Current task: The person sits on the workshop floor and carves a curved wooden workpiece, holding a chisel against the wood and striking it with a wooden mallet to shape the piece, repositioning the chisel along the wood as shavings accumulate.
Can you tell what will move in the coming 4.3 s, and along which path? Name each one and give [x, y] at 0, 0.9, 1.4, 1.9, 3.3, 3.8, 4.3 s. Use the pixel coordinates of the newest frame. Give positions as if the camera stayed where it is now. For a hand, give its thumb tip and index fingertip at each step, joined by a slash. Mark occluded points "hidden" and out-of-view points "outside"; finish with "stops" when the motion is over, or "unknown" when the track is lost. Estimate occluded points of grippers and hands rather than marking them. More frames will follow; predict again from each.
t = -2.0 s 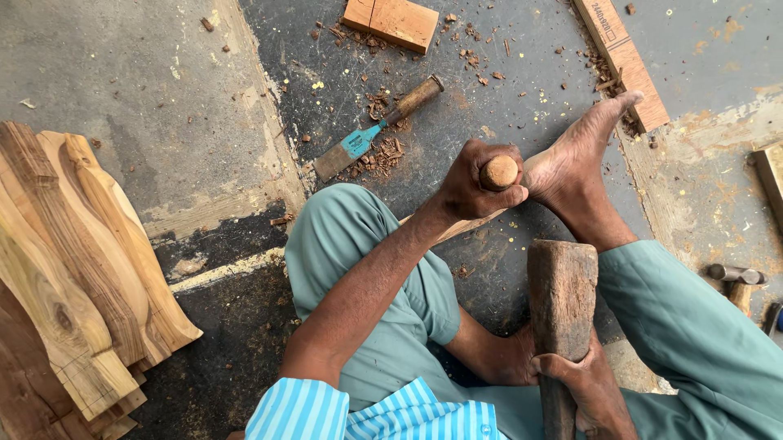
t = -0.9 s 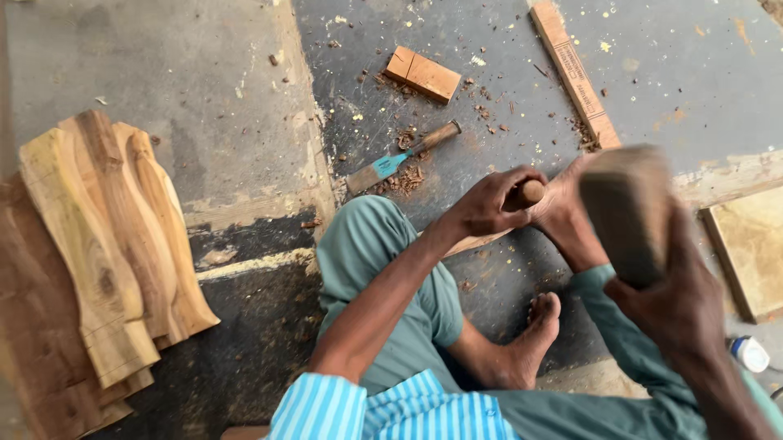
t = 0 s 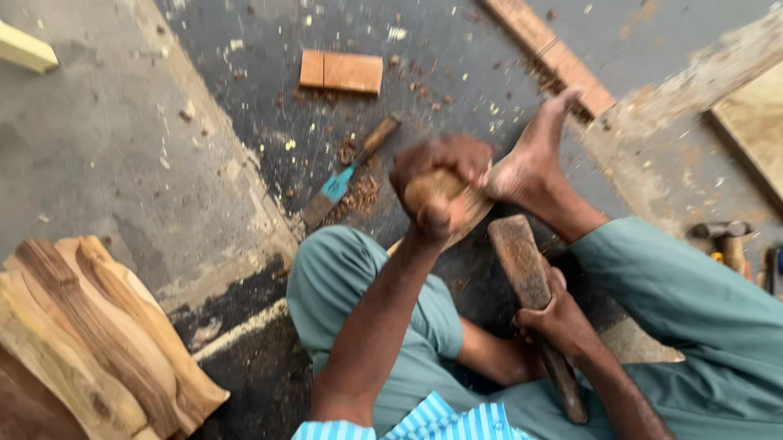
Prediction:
chisel with round wooden handle: [431, 192] [511, 202] [507, 169] [493, 173] [475, 196] [431, 254] [536, 112]
wooden mallet: [532, 299] [534, 305] [667, 296] [635, 148] [609, 155] [638, 228] [606, 266]
left hand: [458, 201]/[474, 172] [531, 213]/[514, 207] [528, 177]/[516, 170] [519, 180]/[507, 176] [500, 201]/[488, 197] [493, 227]/[478, 220] [557, 123]/[547, 130]
right hand: [518, 317]/[534, 263] [516, 323]/[536, 264] [603, 287]/[670, 217] [579, 215]/[606, 111] [602, 220]/[647, 90] [614, 264]/[659, 185] [583, 290]/[603, 253]

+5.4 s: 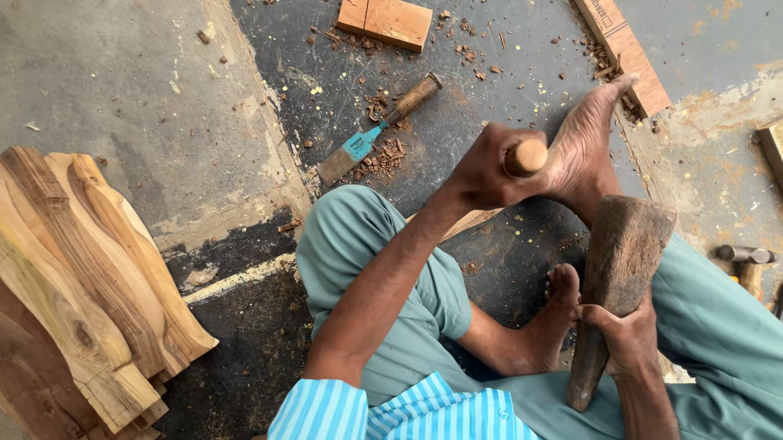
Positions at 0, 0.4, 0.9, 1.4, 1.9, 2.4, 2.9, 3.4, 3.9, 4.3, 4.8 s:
chisel with round wooden handle: [525, 158] [504, 148] [505, 158] [530, 157] [530, 161] [532, 162] [403, 260] [473, 104] [498, 156] [509, 145] [528, 161]
wooden mallet: [615, 287] [613, 286] [638, 273] [703, 187] outside [646, 270] [561, 269] [548, 295] stops
left hand: [546, 177]/[524, 168] [536, 167]/[518, 166] [530, 169]/[514, 167] [542, 186]/[533, 169] [541, 188]/[527, 172] [556, 164]/[558, 136] [416, 252]/[426, 241] [493, 135]/[504, 127] [543, 162]/[521, 165] [549, 150]/[523, 155] [562, 171]/[540, 165]
right hand: [583, 309]/[610, 271] [582, 308]/[608, 271] [596, 307]/[641, 256] [623, 257]/[744, 120] [668, 256]/outside [593, 275]/[679, 194] [538, 198]/[567, 144] [529, 314]/[548, 270] stops

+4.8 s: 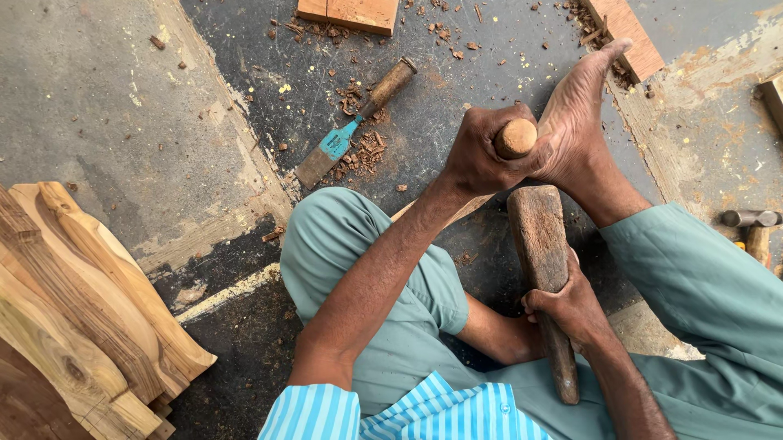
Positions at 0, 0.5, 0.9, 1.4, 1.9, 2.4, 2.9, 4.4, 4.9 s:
chisel with round wooden handle: [514, 139] [553, 111] [545, 129] [544, 127] [527, 136] [512, 147] [520, 142] [573, 37] [491, 129]
wooden mallet: [546, 275] [584, 270] [770, 375] outside outside outside hidden [565, 275] [572, 277]
left hand: [551, 147]/[527, 143] [572, 122]/[562, 117] [565, 144]/[552, 131] [560, 145]/[548, 135] [547, 153]/[527, 144] [535, 158]/[514, 151] [533, 161]/[520, 154] [582, 72]/[558, 87] [520, 137]/[504, 141]
right hand: [527, 299]/[548, 244] [565, 298]/[588, 252] [591, 226]/[694, 159] [543, 107]/[627, 31] [507, 147]/[628, 26] [509, 162]/[626, 13] [504, 137]/outside [549, 309]/[567, 257] [551, 309]/[571, 255]

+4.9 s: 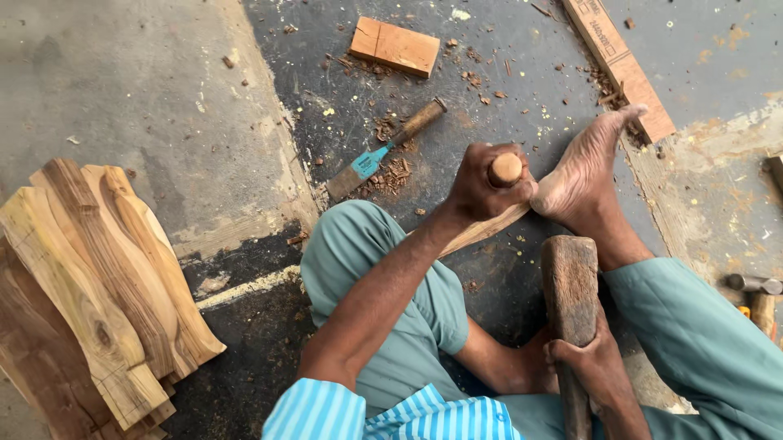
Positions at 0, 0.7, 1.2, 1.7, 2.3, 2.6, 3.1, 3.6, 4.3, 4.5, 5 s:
chisel with round wooden handle: [504, 170] [543, 172] [511, 175] [512, 178] [514, 180] [501, 211] [510, 191] [443, 186] [497, 184] [513, 173] [526, 174]
wooden mallet: [573, 318] [576, 324] [740, 257] [562, 195] [621, 246] [585, 305] [567, 315] [558, 319] [550, 313] stops
left hand: [529, 180]/[516, 181] [557, 199]/[549, 185] [533, 193]/[522, 188] [531, 191]/[527, 181] [538, 197]/[544, 162] [552, 201]/[544, 204] [493, 228]/[498, 219] [429, 178]/[455, 190] [529, 189]/[512, 189] [541, 186]/[527, 185] [552, 194]/[537, 188]
right hand: [550, 347]/[574, 297] [554, 348]/[577, 296] [605, 296]/[657, 253] [609, 244]/[651, 157] [595, 299]/[665, 217] [557, 327]/[591, 276] [541, 338]/[581, 283] [534, 343]/[575, 286] [527, 341]/[572, 278] stops

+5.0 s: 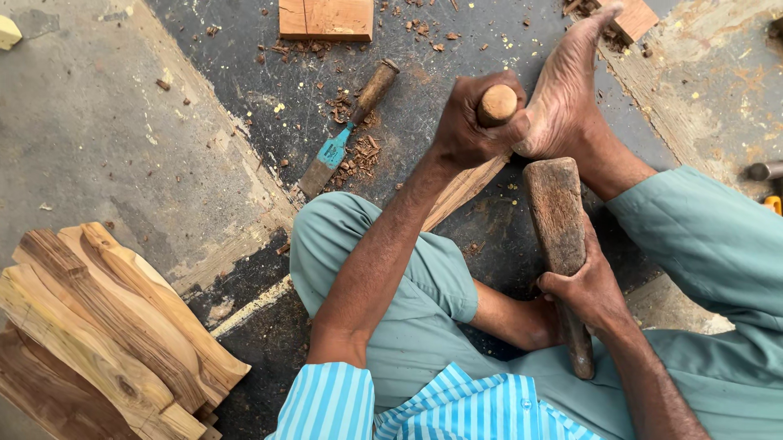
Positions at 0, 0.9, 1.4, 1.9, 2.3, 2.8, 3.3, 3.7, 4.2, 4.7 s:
chisel with round wooden handle: [495, 106] [524, 75] [543, 99] [536, 91] [536, 96] [515, 112] [516, 110] [493, 133] [504, 113] [574, 33]
wooden mallet: [562, 248] [565, 247] [718, 198] [782, 96] outside outside outside outside outside [597, 249]
left hand: [529, 122]/[511, 119] [566, 106]/[553, 103] [558, 103]/[545, 100] [562, 110]/[549, 92] [561, 109]/[546, 100] [543, 121]/[524, 117] [539, 120]/[523, 116] [523, 138]/[507, 136] [529, 122]/[510, 121] [596, 40]/[562, 71]
right hand: [542, 281]/[570, 204] [544, 280]/[574, 203] [634, 252]/[693, 194] [618, 183]/[688, 95] [502, 142]/[603, 12] [469, 134]/outside [491, 140]/outside [515, 132]/outside [660, 134]/outside [573, 287]/[609, 214]

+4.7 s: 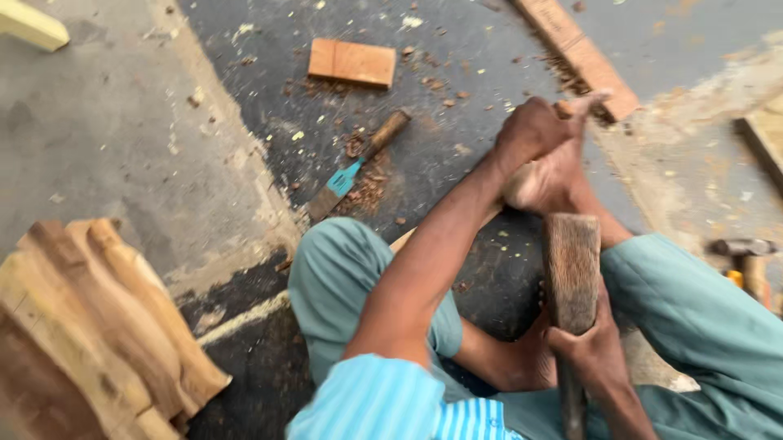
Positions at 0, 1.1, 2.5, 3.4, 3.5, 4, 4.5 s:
chisel with round wooden handle: [563, 112] [452, 147] [477, 195] [435, 258] [422, 237] [498, 169] [518, 189]
wooden mallet: [573, 303] [532, 307] [577, 230] [530, 303] stops
left hand: [580, 121]/[551, 142] [484, 155]/[472, 162] [507, 202]/[503, 182] [463, 251]/[456, 250] [405, 241]/[418, 242] [530, 179]/[509, 177] [535, 193]/[526, 187]
right hand: [549, 336]/[585, 272] [514, 329]/[545, 272] [568, 293]/[617, 206] [514, 329]/[537, 276] [510, 329]/[538, 275] [509, 323]/[530, 268] [509, 324]/[533, 270]

